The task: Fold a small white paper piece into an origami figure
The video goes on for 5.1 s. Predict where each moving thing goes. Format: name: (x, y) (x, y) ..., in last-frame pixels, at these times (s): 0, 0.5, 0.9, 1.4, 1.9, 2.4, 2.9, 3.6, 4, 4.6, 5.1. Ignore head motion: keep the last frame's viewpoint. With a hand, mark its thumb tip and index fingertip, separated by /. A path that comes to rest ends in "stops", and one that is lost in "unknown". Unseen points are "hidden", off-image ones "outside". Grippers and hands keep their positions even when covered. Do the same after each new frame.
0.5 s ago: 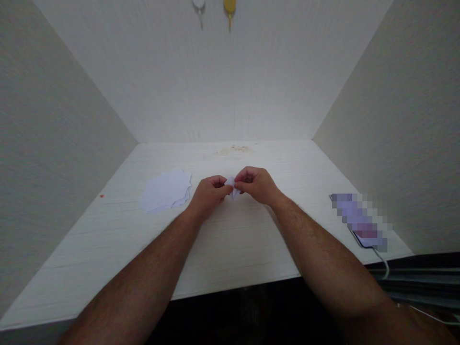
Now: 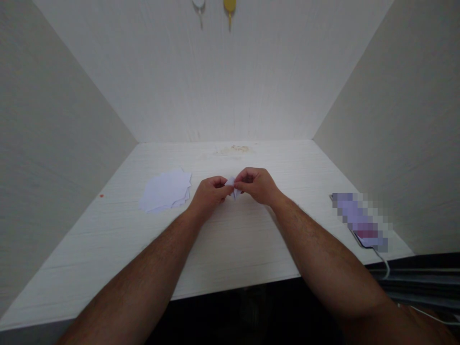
small folded white paper: (233, 187) (233, 187) (231, 186) (230, 182) (230, 182) (230, 182) (230, 181) (229, 179) (227, 178) (226, 177) (223, 176)
left hand: (235, 187)/(230, 190) (235, 188)/(229, 191) (234, 186)/(229, 190) (231, 183)/(229, 188) (231, 183)/(230, 188) (233, 184)/(231, 189) (231, 184)/(228, 188) (228, 181)/(227, 184) (226, 181)/(225, 185) (224, 179)/(224, 182) (223, 177)/(222, 179)

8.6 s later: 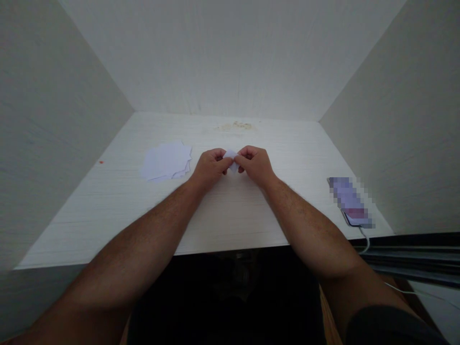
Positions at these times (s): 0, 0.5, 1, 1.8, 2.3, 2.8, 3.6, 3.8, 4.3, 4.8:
right hand: (233, 158)/(238, 161) (236, 155)/(238, 161) (234, 160)/(237, 164) (237, 152)/(243, 159) (238, 150)/(244, 157) (236, 145)/(238, 158) (234, 156)/(231, 151) (234, 157)/(229, 155) (235, 159)/(230, 157) (234, 154)/(236, 158)

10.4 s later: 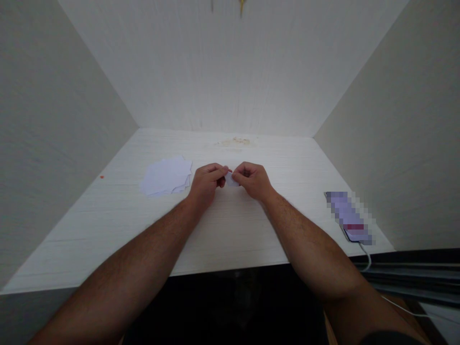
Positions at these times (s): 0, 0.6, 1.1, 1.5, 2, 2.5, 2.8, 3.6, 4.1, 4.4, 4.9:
small folded white paper: (231, 178) (229, 178) (229, 172) (228, 172) (229, 171) (230, 168) (231, 169) (233, 172) (232, 172) stops
left hand: (229, 168)/(228, 174) (229, 165)/(229, 172) (232, 170)/(226, 176) (231, 170)/(225, 176) (233, 171)/(228, 177) (231, 172)/(229, 171) stops

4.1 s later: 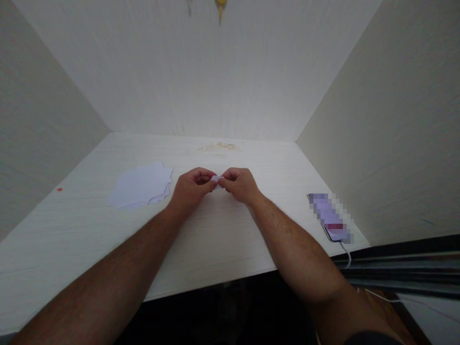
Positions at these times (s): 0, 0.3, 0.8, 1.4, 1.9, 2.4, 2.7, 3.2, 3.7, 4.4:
right hand: (218, 180)/(222, 184) (218, 177)/(219, 183) (218, 181)/(218, 182) (221, 183)/(219, 178) (219, 179)/(221, 178) (218, 178)/(221, 178) (217, 179)/(220, 173) (215, 177)/(218, 177) stops

